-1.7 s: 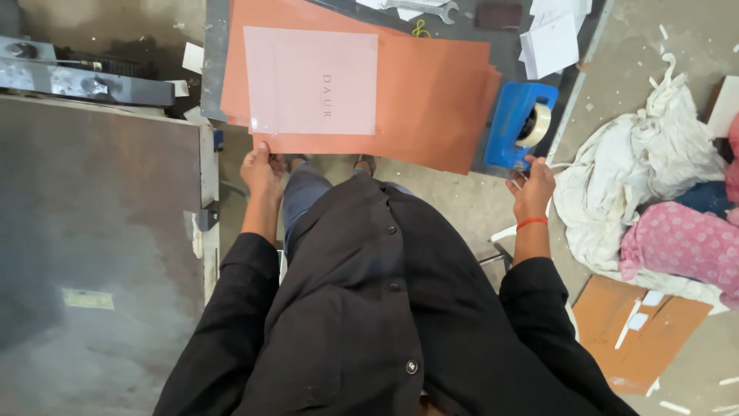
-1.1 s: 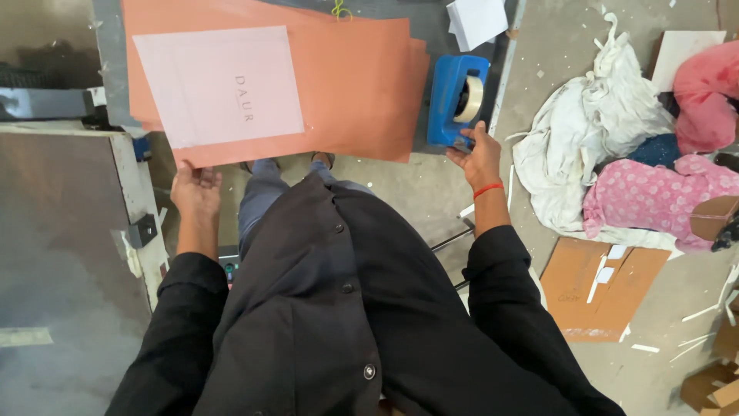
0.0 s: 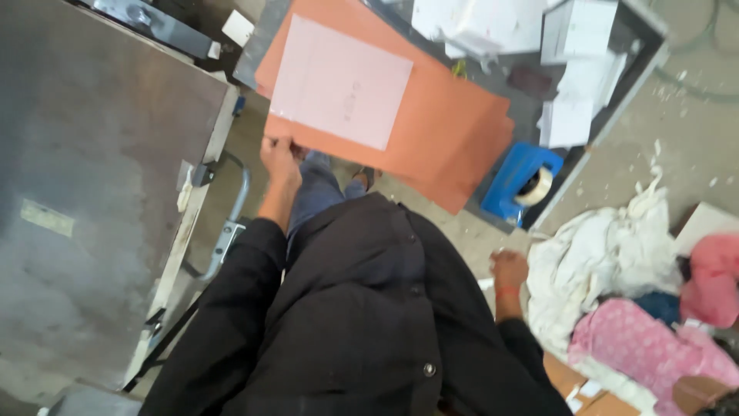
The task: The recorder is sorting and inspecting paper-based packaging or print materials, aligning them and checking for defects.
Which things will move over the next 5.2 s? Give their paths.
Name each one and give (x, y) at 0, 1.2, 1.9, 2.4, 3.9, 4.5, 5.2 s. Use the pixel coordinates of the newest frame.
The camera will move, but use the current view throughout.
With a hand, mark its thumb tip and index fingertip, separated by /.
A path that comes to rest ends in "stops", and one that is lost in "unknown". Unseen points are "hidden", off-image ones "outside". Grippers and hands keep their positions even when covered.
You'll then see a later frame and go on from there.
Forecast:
orange sheet with taped translucent DAUR overlay: (383, 111) (404, 94) (407, 101) (395, 105) (381, 98) (379, 92) (376, 88)
left hand: (290, 136)/(286, 136) (315, 120)/(321, 115) (338, 126)/(337, 111) (339, 114)/(341, 101) (316, 91)/(316, 87) (321, 93)/(318, 90) (330, 50)/(329, 45)
right hand: (503, 252)/(501, 251) (347, 138)/(348, 92) (346, 126)/(350, 92) (351, 114)/(356, 87) (365, 91)/(364, 84) (353, 43)/(351, 3) (352, 22)/(350, 3)

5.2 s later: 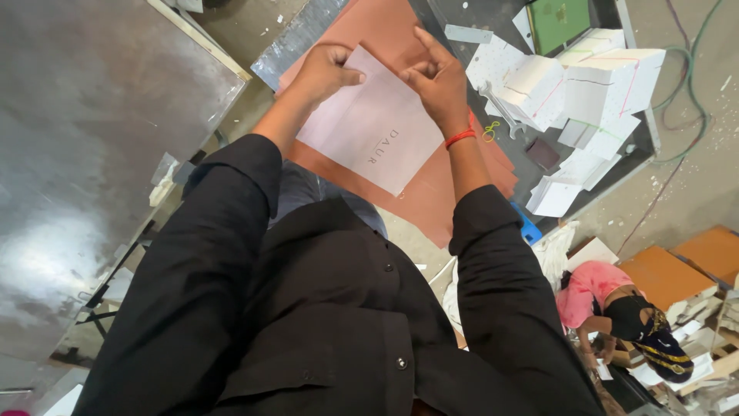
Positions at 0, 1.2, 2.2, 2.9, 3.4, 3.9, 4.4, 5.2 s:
right hand: (407, 71)/(412, 45) (381, 65)/(386, 63) (372, 61)/(380, 60) (371, 59)/(387, 32) (374, 71)/(389, 33) (376, 73)/(390, 37) (372, 69)/(373, 65) (371, 68)/(376, 71)

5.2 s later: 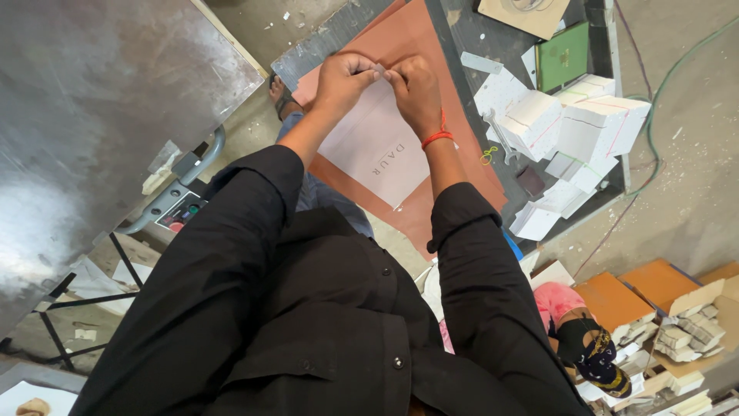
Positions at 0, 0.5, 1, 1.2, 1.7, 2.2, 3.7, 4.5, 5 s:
orange sheet with taped translucent DAUR overlay: (409, 157) (412, 161) (431, 176) (446, 179) (450, 167) (459, 155) (466, 189) (443, 290) (350, 246)
left hand: (377, 72)/(378, 72) (384, 71)/(383, 63) (405, 69)/(394, 73) (409, 67)/(396, 75) (400, 39)/(392, 55) (420, 130)/(426, 80) (379, 181)/(379, 173) (273, 364)/(305, 298) (206, 319)/(245, 262)
right hand: (388, 72)/(393, 75) (386, 76)/(390, 77) (413, 76)/(414, 77) (427, 89)/(439, 76) (451, 218)/(469, 203) (445, 207)/(467, 191) (442, 222)/(426, 211) (509, 340)/(507, 296) outside/(465, 401)

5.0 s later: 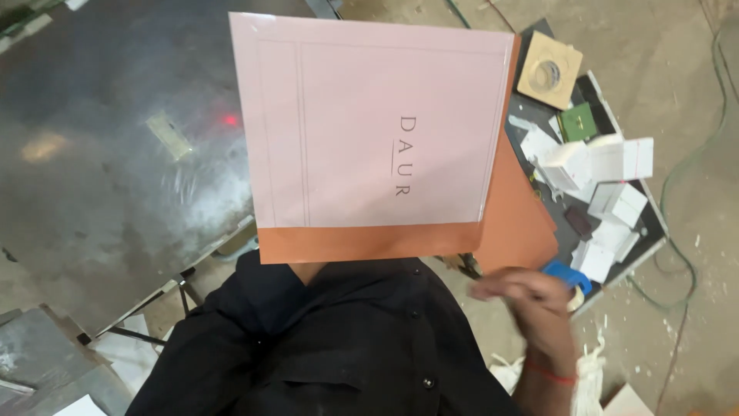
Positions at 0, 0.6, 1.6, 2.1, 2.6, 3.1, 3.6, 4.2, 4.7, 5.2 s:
orange sheet with taped translucent DAUR overlay: (398, 144) (419, 128) (412, 124) (409, 129) (331, 154) (303, 151) (325, 157) (335, 170) (332, 171) (339, 165)
left hand: (286, 185)/(316, 159) (293, 162)/(321, 148) (295, 151)/(330, 137) (247, 192)/(283, 171) (285, 227)/(266, 208) (282, 195)/(257, 169) (263, 196)/(242, 182) (280, 209)/(262, 195) (318, 212)/(304, 185) (286, 216)/(271, 190)
right hand: (517, 287)/(492, 283) (388, 212)/(423, 94) (506, 187)/(464, 166) (478, 150)/(480, 147) (405, 180)/(405, 184) (291, 197)/(271, 164) (312, 174)/(318, 133) (330, 182)/(336, 144) (324, 195)/(316, 170) (362, 189)/(347, 145)

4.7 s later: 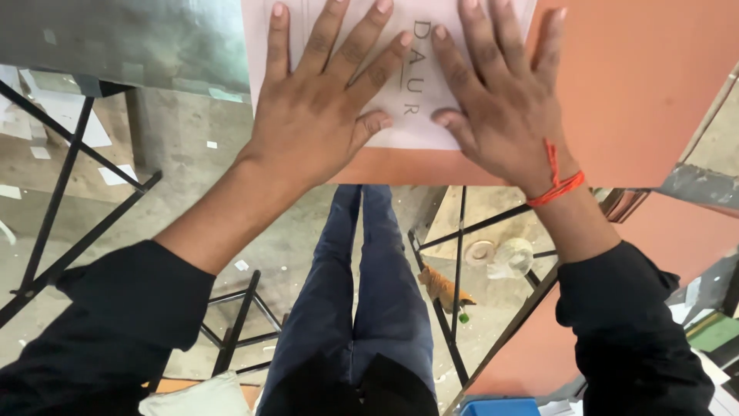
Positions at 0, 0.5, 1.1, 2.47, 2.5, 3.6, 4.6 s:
orange sheet with taped translucent DAUR overlay: (491, 64) (525, 60) (539, 56) (603, 51) (601, 48) (588, 39) (590, 43)
left hand: (382, 124)/(400, 45) (314, 108)/outside (235, 55)/(233, 34) (462, 93)/(479, 37) (462, 88)/(482, 29) (459, 200)/(471, 91) (469, 184)/(482, 67)
right hand: (427, 107)/(451, 17) (492, 132)/(558, 3) (513, 111)/(584, 5) (505, 91)/(509, 37) (504, 93)/(509, 37) (487, 139)/(526, 21) (494, 136)/(524, 28)

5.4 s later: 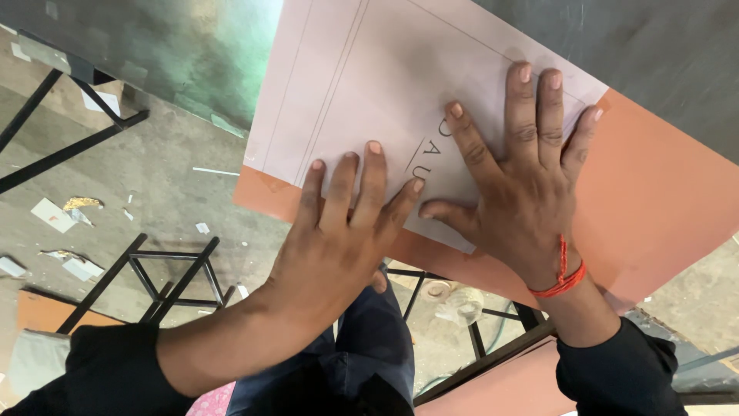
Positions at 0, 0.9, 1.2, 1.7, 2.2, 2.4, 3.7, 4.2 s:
orange sheet with taped translucent DAUR overlay: (487, 162) (560, 226) (564, 206) (636, 188) (641, 412) stops
left hand: (382, 272)/(415, 174) (380, 240)/(423, 196) (404, 266)/(425, 205) (438, 280)/(461, 215) outside unknown
right hand: (413, 207)/(451, 105) (416, 254)/(465, 196) (467, 346)/(466, 338) (519, 354)/(526, 344) outside outside unknown

